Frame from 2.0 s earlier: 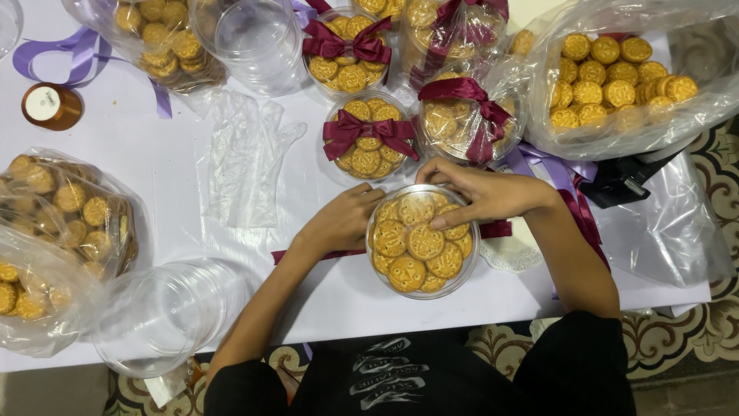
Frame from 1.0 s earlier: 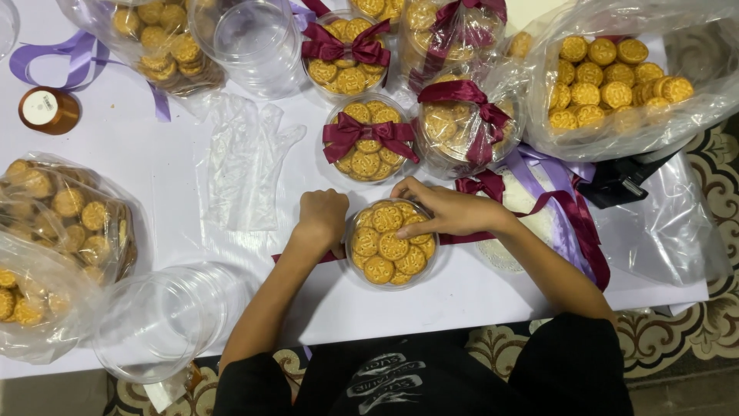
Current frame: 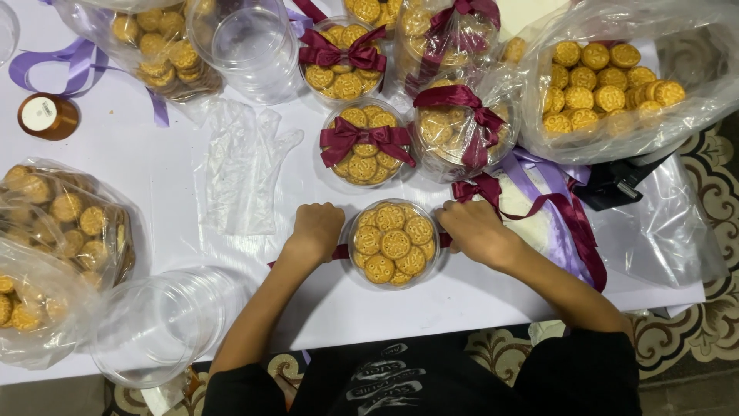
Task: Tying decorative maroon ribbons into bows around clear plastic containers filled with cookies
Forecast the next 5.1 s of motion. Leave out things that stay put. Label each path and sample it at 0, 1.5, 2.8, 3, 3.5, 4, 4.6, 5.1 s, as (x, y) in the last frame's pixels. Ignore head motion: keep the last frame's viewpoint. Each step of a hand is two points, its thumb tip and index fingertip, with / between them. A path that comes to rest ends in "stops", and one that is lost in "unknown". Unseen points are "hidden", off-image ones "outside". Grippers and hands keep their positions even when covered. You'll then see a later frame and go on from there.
short maroon ribbon strip: (342, 252) (374, 239) (382, 239) (382, 238) (384, 240) (386, 239) (388, 239) (400, 239)
left hand: (324, 255)/(327, 236) (361, 248)/(368, 238) (372, 246)/(376, 240) (376, 245)/(382, 238) (379, 243)/(388, 235) (381, 237)/(387, 233) (384, 233)/(391, 230) (370, 265)/(379, 248)
right hand: (453, 245)/(444, 218) (422, 235)/(423, 230) (409, 239)/(403, 226) (403, 234)/(399, 225) (402, 235)/(396, 227) (400, 235)/(398, 226) (400, 235)/(402, 220) (398, 236)/(403, 222)

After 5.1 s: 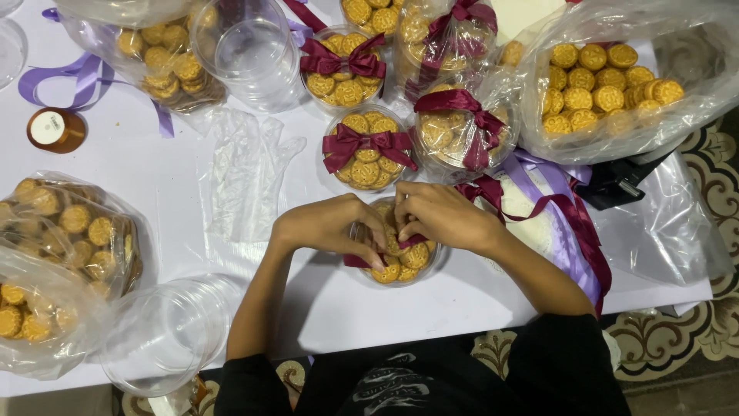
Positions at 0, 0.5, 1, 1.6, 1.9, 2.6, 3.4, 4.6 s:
short maroon ribbon strip: (403, 243) (405, 238) (408, 234) (407, 234) (408, 235) (411, 237) (413, 228) (434, 229)
left hand: (374, 268)/(382, 252) (397, 253)/(379, 196) (402, 251)/(374, 190) (404, 250)/(371, 186) (400, 245)/(365, 190) (402, 239)/(363, 211) (404, 236)/(363, 196) (424, 237)/(388, 193)
right hand: (401, 240)/(405, 225) (400, 235)/(404, 226) (403, 227)/(401, 221) (410, 234)/(412, 219) (407, 237)/(413, 220) (409, 235)/(431, 205) (637, 150)/(641, 152) (629, 204)/(638, 190)

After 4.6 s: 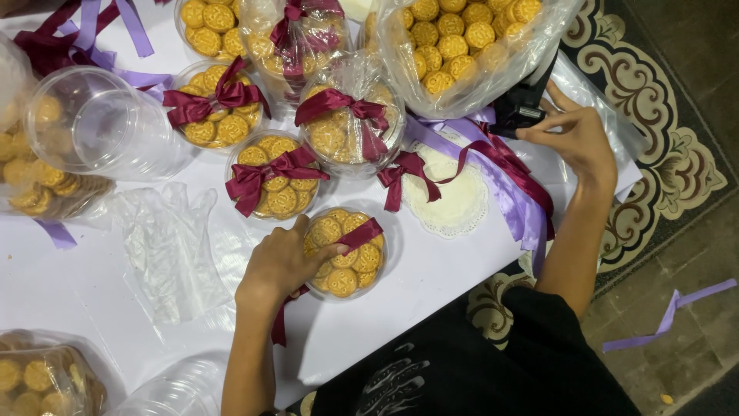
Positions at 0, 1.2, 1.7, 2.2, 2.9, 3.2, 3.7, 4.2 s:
short maroon ribbon strip: (358, 236) (346, 241) (334, 249) (328, 252) (330, 246) (331, 250) (336, 245) (335, 245)
small piece of clear tape: hidden (308, 206) (328, 251) stops
left hand: (347, 250)/(303, 219) (337, 254)/(299, 219) (333, 257)/(292, 225) (326, 258)/(291, 227) stops
right hand: (523, 138)/(526, 121) (317, 222)/(311, 212) (333, 250)/(325, 244) (333, 252)/(330, 247) (335, 252)/(326, 229) (329, 250)/(324, 226) (327, 241)/(324, 222) (325, 237)/(323, 220)

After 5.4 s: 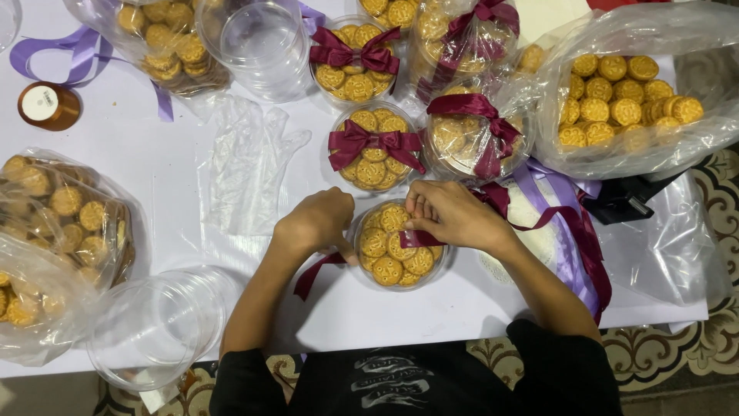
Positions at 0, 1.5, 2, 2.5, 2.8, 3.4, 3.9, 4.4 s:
short maroon ribbon strip: (412, 239) (412, 237) (338, 241) (335, 241) (340, 249) (394, 239) stops
left hand: (348, 263)/(337, 234) (324, 231)/(336, 234) (322, 230)/(334, 231) (313, 232)/(328, 232) (347, 243)/(352, 243) (376, 242)/(378, 237) (383, 238)/(384, 231) (385, 233)/(380, 224)
right hand: (406, 228)/(415, 214) (407, 224)/(415, 212) (412, 313)/(362, 220) (415, 294)/(360, 220) (409, 301)/(375, 221) (431, 294)/(388, 202) (408, 252)/(414, 222) (406, 241)/(409, 237)

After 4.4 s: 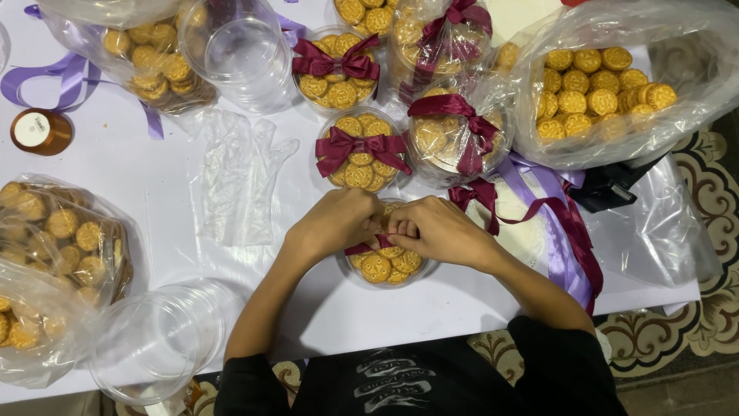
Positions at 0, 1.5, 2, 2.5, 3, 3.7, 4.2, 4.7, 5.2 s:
short maroon ribbon strip: (380, 242) (402, 235) (404, 235) (405, 231) (399, 235) (389, 237) (367, 242) (368, 241) (383, 235)
small piece of clear tape: hidden hidden (627, 190) (632, 213) (398, 178) (398, 232) (381, 238) stops
left hand: (374, 234)/(368, 226) (386, 246)/(363, 223) (388, 246)/(368, 222) (387, 239)/(372, 216) (383, 241)/(385, 218) (374, 240)/(360, 218) stops
right hand: (395, 240)/(397, 236) (645, 171)/(638, 172) (621, 199)/(628, 187) (642, 219)/(650, 202) (407, 195)/(395, 161) (391, 227)/(385, 216) (387, 242)/(382, 228) (388, 243)/(384, 233) (385, 241)/(387, 207)

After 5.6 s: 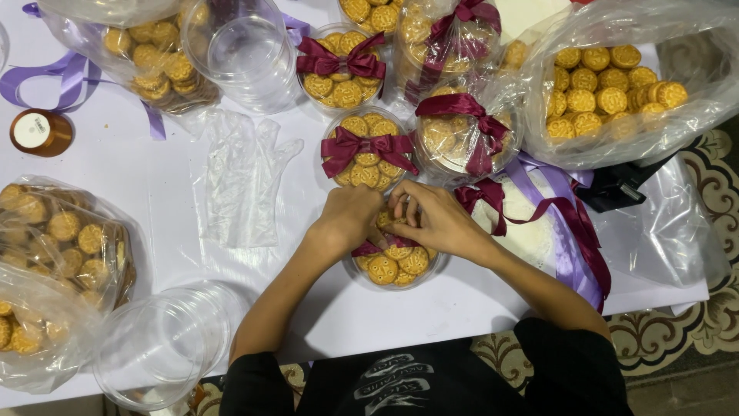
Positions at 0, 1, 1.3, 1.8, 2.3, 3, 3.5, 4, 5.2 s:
left hand: (381, 247)/(367, 223) (380, 250)/(362, 226) (379, 250)/(365, 226) (379, 250)/(367, 224) (379, 248)/(370, 222) (380, 252)/(364, 227) (385, 235)/(379, 219) (384, 228)/(376, 217) (395, 237)/(377, 221)
right hand: (391, 230)/(396, 206) (393, 245)/(393, 231) (394, 253)/(391, 217) (392, 257)/(394, 216) (389, 231)/(393, 203) (389, 246)/(394, 205) (388, 255)/(393, 206) (392, 255)/(399, 204) (484, 206)/(488, 185)

